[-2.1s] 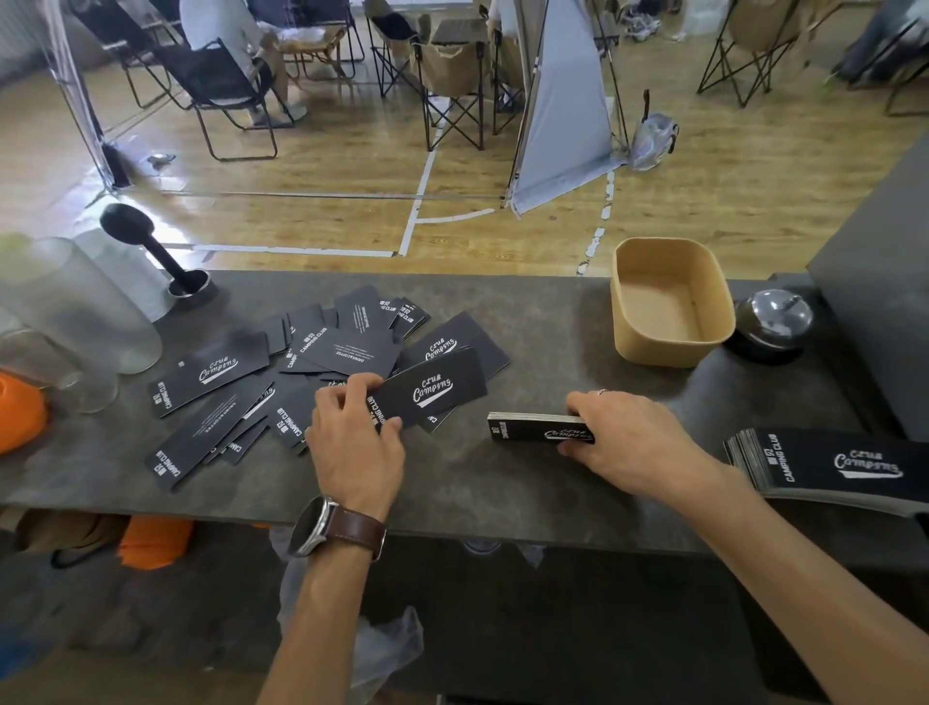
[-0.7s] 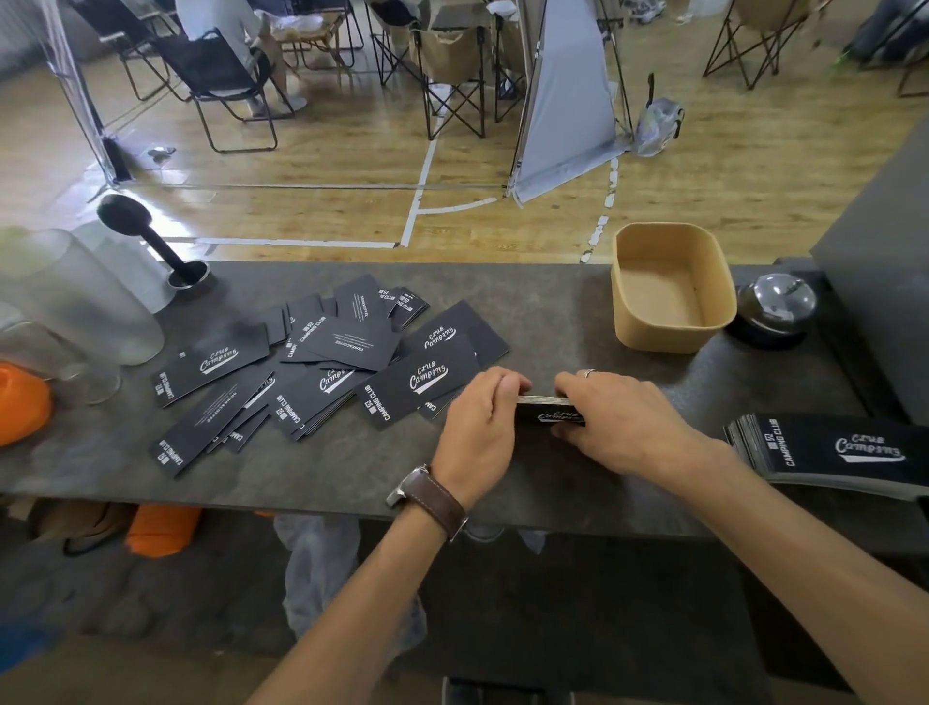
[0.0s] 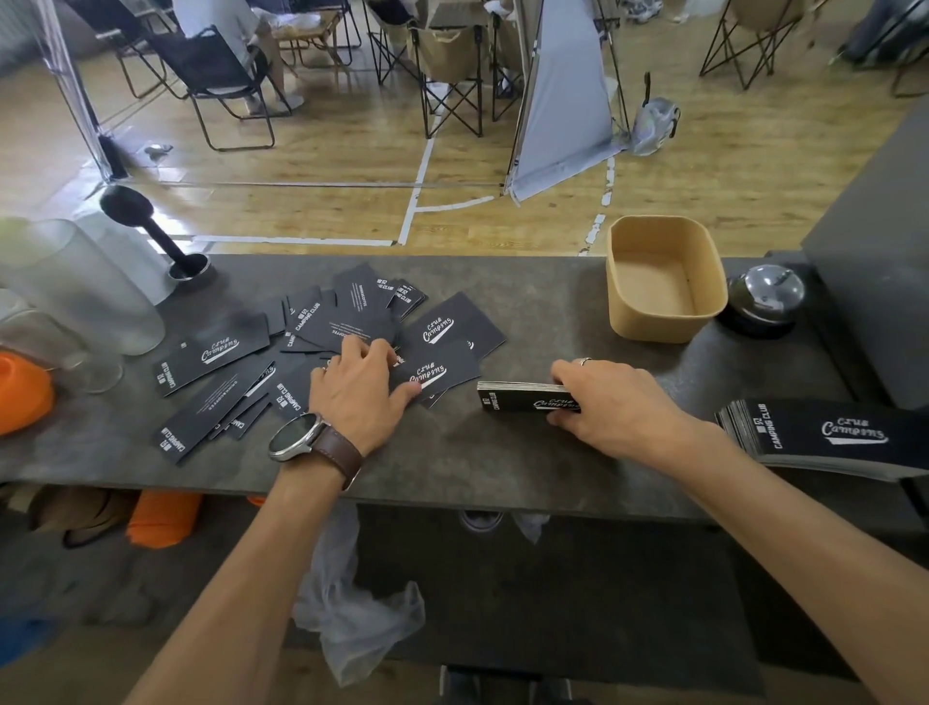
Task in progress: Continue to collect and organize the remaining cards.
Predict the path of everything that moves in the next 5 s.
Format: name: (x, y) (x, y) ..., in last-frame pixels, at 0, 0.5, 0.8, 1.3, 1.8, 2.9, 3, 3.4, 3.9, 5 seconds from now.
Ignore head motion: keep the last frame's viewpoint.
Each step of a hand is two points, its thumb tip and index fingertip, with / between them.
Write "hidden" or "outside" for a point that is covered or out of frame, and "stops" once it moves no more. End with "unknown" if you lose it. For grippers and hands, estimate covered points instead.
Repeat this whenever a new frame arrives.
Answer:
small stack of black cards: (533, 397) (532, 393) (524, 396) (518, 393) stops
black Camping Club card: (427, 375) (485, 382) hidden hidden hidden hidden hidden hidden hidden hidden
black Camping Club card: hidden hidden (455, 352) (452, 356) (481, 364) hidden hidden hidden hidden hidden
black Camping Club card: (434, 329) (434, 329) (434, 329) (434, 329) (434, 329) (434, 329) (441, 322) (457, 344) (499, 366) hidden
left hand: (419, 381)/(388, 362) (448, 363)/(461, 367) (490, 368)/(510, 378) (441, 373)/(406, 361) (426, 356)/(436, 351) (482, 332)/(488, 344) (452, 329)/(424, 324) (453, 346)/(434, 324) (464, 349)/(503, 348) (485, 386)/(477, 380)
right hand: (543, 411)/(558, 390) (544, 411)/(561, 378) (530, 404)/(544, 387) (532, 406)/(542, 387) (535, 411)/(554, 371) (530, 402)/(541, 379) (529, 401)/(542, 378) (531, 402)/(546, 371) (529, 399)/(543, 372) (524, 397)/(540, 379)

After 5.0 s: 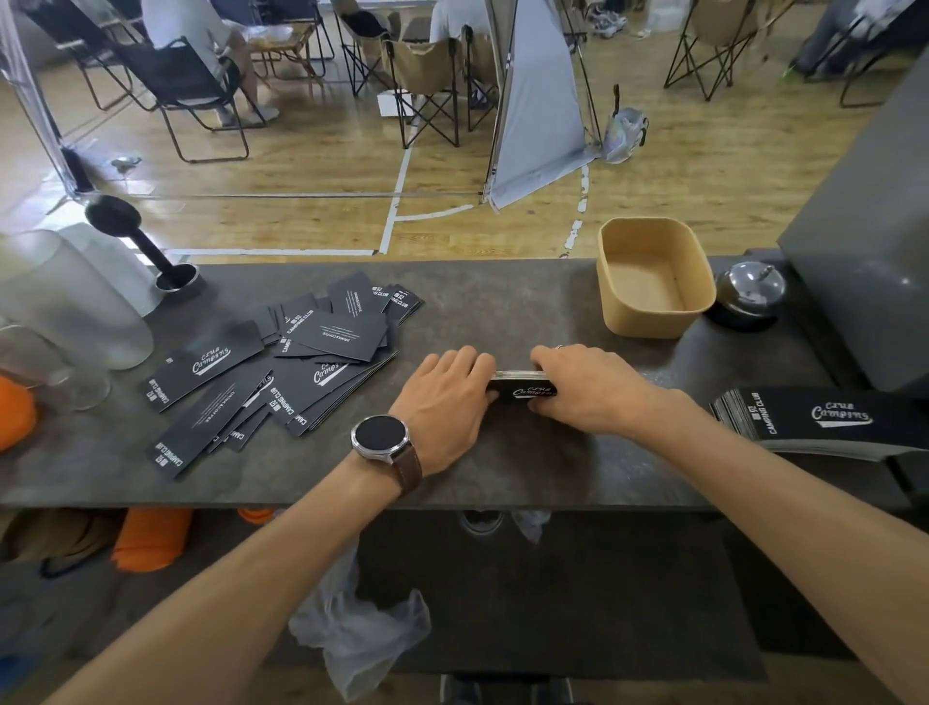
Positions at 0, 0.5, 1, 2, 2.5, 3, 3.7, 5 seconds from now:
small stack of black cards: (518, 385) (533, 384) (604, 370) (862, 409) (839, 414) (824, 413) (813, 411) hidden
left hand: (489, 386)/(480, 380) (483, 391)/(509, 337) (530, 379)/(539, 374) (816, 431)/(802, 391) (777, 442)/(762, 404) (760, 439)/(752, 398) (747, 446)/(766, 386) (681, 411)/(648, 369)
right hand: (527, 395)/(542, 377) (544, 414)/(553, 392) (611, 398)/(644, 348) (902, 447)/(914, 411) (883, 451)/(889, 415) (864, 456)/(871, 408) (847, 449)/(850, 402) (732, 390)/(745, 357)

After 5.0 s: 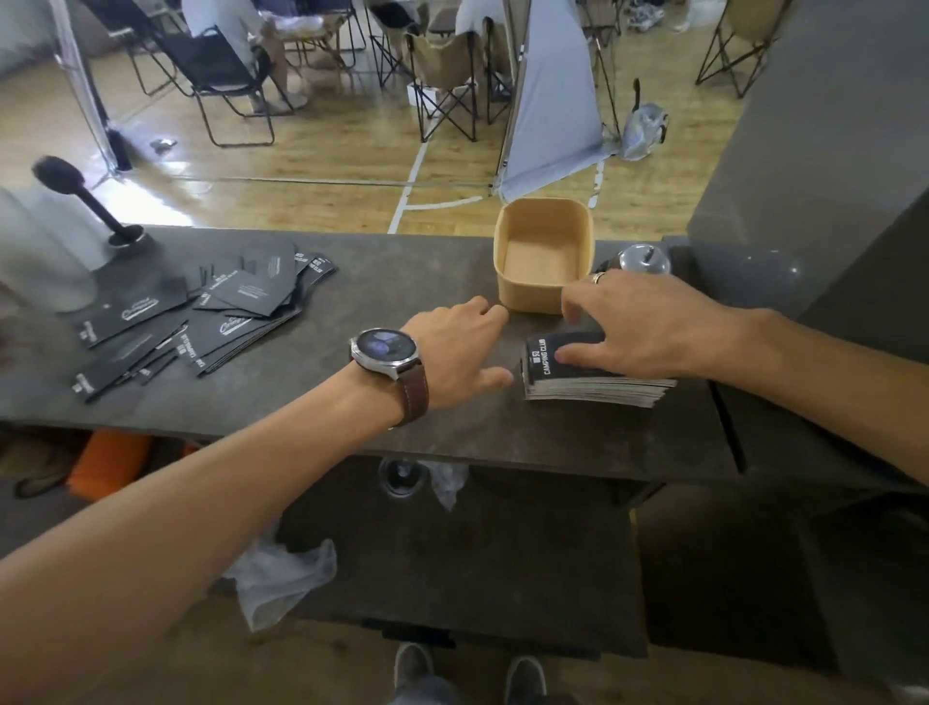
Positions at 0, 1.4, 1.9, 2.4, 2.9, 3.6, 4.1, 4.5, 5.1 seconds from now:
small stack of black cards: hidden (279, 317) (344, 334) (343, 334) (339, 335) (339, 330) (338, 333) (338, 332) (327, 330)
black Camping Club card: hidden hidden hidden (245, 293) (279, 311) hidden hidden hidden hidden
black Camping Club card: hidden hidden hidden hidden hidden (226, 294) (244, 290) (238, 256) (276, 316)
left hand: (515, 372)/(491, 332) (221, 324)/(215, 301) (253, 297)/(256, 294) (213, 314)/(221, 292) (221, 298)/(237, 295) (297, 338)/(312, 323) (279, 299)/(264, 294) (213, 271)/(216, 264) (259, 319)/(282, 313)
right hand: (552, 352)/(575, 324) (300, 330)/(300, 318) (371, 338)/(374, 326) (362, 337)/(370, 327) stops

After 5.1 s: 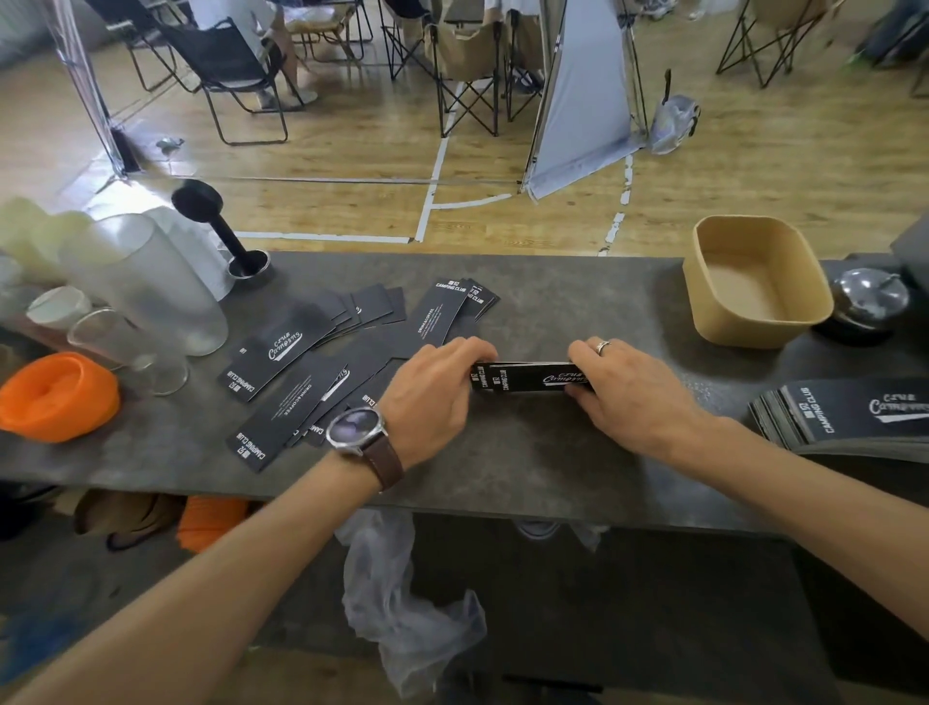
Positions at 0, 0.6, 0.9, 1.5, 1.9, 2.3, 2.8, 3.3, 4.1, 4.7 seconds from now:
black Camping Club card: (431, 320) (431, 320) (431, 320) (445, 318) (476, 330) (502, 353) (471, 292) (465, 357) hidden hidden
left hand: (466, 369)/(489, 360) (498, 352)/(511, 370) (507, 354)/(517, 374) (438, 353)/(424, 355) (427, 337)/(430, 344) (461, 349)/(459, 347) (466, 333)/(466, 336) (443, 371)/(448, 342) (510, 384)/(493, 375) (433, 420)/(415, 394)

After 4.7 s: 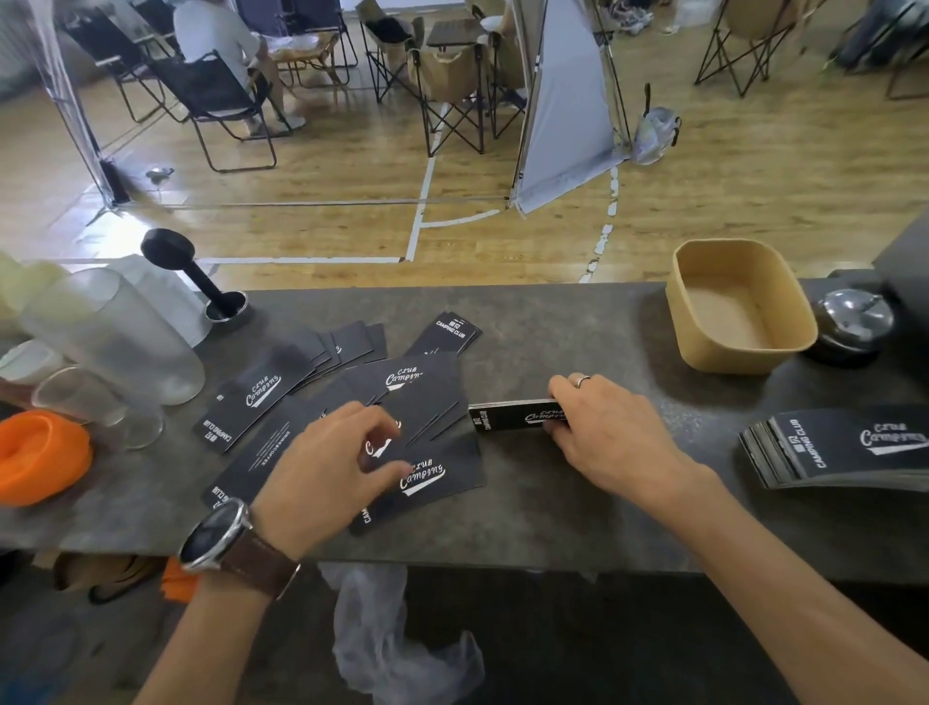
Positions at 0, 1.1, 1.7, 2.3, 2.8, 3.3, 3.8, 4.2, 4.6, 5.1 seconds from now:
small stack of black cards: (524, 416) (528, 444) (529, 447) (516, 451) stops
black Camping Club card: (417, 481) (425, 421) hidden hidden hidden hidden hidden hidden hidden hidden
black Camping Club card: hidden hidden (385, 433) (387, 430) (456, 460) hidden hidden hidden hidden hidden
black Camping Club card: hidden hidden hidden hidden (373, 433) (373, 433) (373, 433) (377, 431) (377, 436) (452, 463)
left hand: (413, 469)/(394, 441) (405, 406)/(417, 402) (507, 440)/(527, 436) (365, 466)/(330, 433) (432, 457)/(439, 454) (449, 434)/(465, 448) (454, 442)/(475, 454) (372, 454)/(347, 431) (361, 468)/(324, 441) (456, 466)/(479, 452)
right hand: (542, 412)/(556, 405) (545, 441)/(562, 424) (533, 449)/(545, 436) (533, 447)/(552, 437) (533, 450)/(552, 440) (533, 453)/(553, 442) (529, 454)/(541, 441) stops

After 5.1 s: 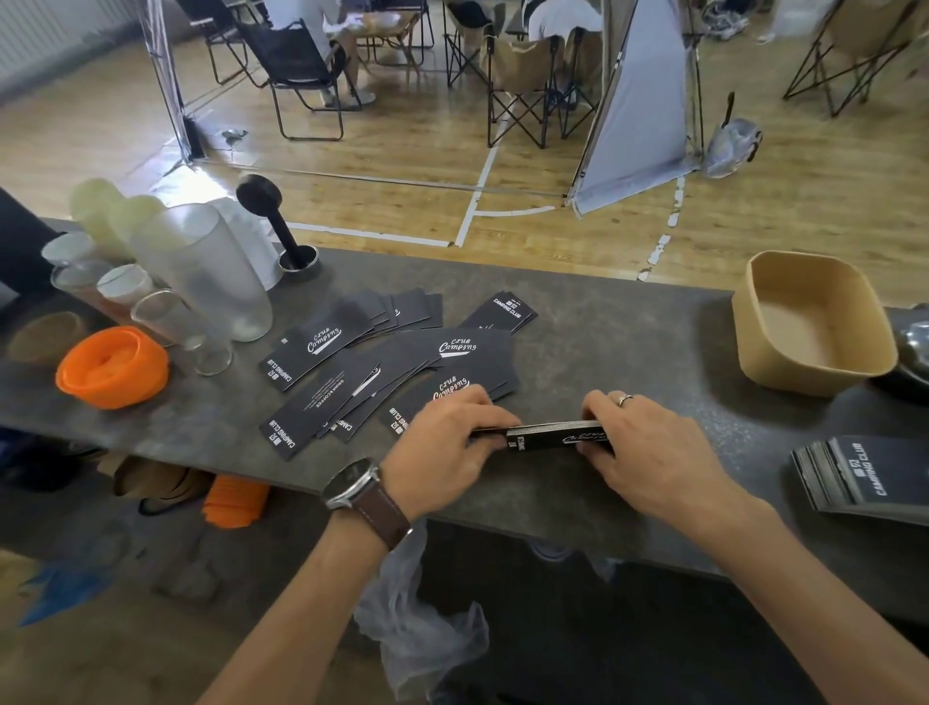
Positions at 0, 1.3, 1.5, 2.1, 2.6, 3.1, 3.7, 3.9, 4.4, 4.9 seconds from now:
small stack of black cards: (560, 436) (548, 428) (548, 428) (547, 429) (551, 432) (550, 431) (550, 429) (548, 429) (555, 429) (602, 434)
black Camping Club card: (443, 390) (445, 392) (445, 389) (493, 411) hidden hidden hidden hidden hidden hidden
black Camping Club card: hidden hidden hidden (480, 374) (480, 374) (480, 374) (510, 404) hidden hidden hidden
left hand: (502, 435)/(526, 425) (436, 429)/(402, 399) (435, 433)/(391, 398) (443, 404)/(456, 402) (510, 403)/(498, 422) (474, 368)/(456, 380) (464, 396)/(478, 394) (489, 413)/(518, 411) (536, 390)/(505, 423) (561, 473)/(572, 437)
right hand: (572, 434)/(587, 423) (557, 432)/(581, 420) (558, 432)/(581, 419) (563, 436)/(577, 364) (563, 434)/(580, 426) (563, 435)/(582, 424) (565, 434)/(583, 375) (567, 432)/(586, 421) (565, 431)/(583, 419) (603, 458)/(635, 445)

